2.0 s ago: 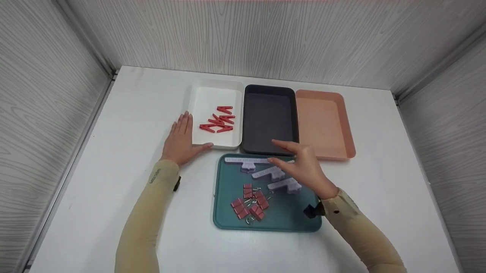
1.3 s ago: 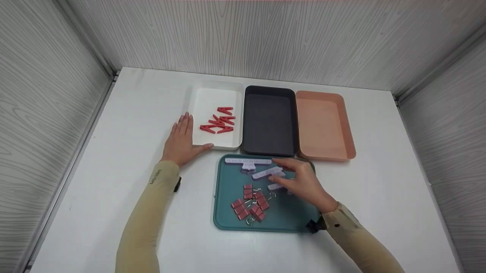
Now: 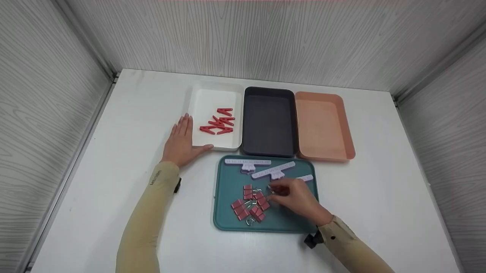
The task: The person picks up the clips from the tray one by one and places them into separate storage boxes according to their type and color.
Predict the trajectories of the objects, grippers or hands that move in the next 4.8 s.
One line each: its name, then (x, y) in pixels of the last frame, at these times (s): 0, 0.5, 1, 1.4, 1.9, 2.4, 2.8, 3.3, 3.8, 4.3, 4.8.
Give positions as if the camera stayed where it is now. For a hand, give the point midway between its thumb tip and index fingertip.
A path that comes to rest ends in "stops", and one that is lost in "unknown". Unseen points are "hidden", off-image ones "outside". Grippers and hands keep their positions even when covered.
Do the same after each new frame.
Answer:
pink binder clip: (262, 201) (262, 201) (263, 202) (265, 207) (266, 206) (264, 202) (263, 200) (266, 189) (271, 174) (277, 152) (277, 137)
right hand: (264, 187) (261, 191) (262, 194) (262, 200) (264, 201) (262, 192) (263, 188) (267, 175) (274, 161) (282, 140) (282, 124)

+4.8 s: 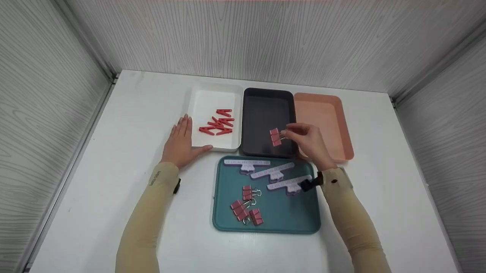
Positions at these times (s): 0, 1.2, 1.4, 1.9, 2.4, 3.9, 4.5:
pink binder clip: (276, 137) (258, 133) stops
right hand: (281, 125) (263, 118) (264, 116) (263, 115) (267, 117) (262, 151) (254, 169)

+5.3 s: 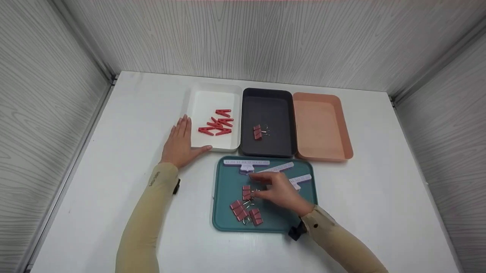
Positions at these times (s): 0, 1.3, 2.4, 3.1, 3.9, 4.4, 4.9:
pink binder clip: (247, 193) (247, 193) (247, 192) (248, 190) (253, 183) (258, 176) (269, 162)
right hand: (247, 181) (243, 189) (243, 189) (245, 185) (251, 178) (256, 171) (267, 158)

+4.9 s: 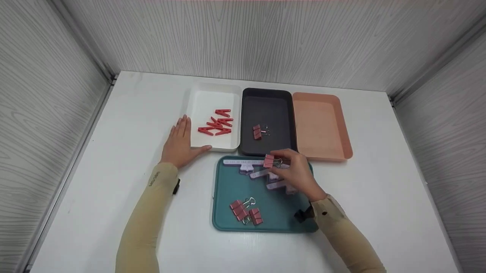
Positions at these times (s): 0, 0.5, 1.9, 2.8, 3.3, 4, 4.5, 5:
pink binder clip: (269, 162) (275, 148) (273, 139) stops
right hand: (267, 158) (273, 145) (275, 128) (266, 140) (258, 149) (248, 162) (243, 170) (239, 180)

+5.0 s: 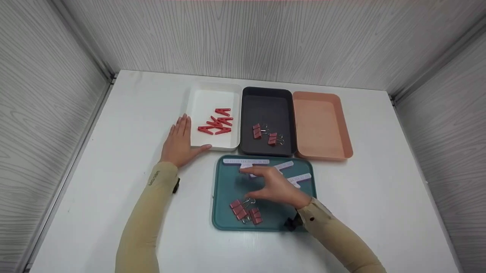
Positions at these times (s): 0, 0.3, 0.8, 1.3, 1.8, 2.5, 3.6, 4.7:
large pink binder clip: (238, 209) (238, 209) (238, 209) (238, 209) (239, 209) (241, 201) (245, 189) (263, 162)
right hand: (239, 180) (236, 184) (233, 192) (232, 201) (234, 203) (236, 196) (243, 183) (262, 158)

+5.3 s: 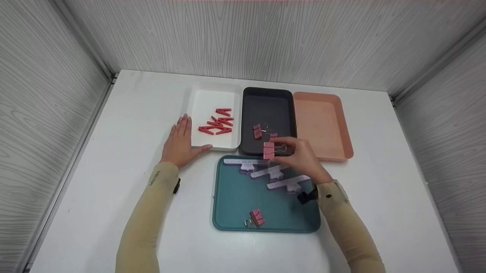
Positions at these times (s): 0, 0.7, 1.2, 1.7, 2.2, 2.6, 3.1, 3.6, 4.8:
large pink binder clip: (269, 151) (275, 139) (279, 130) (278, 119) stops
right hand: (268, 146) (274, 135) (277, 126) (277, 116) (276, 110) (280, 107) (279, 109) (280, 114) (278, 129)

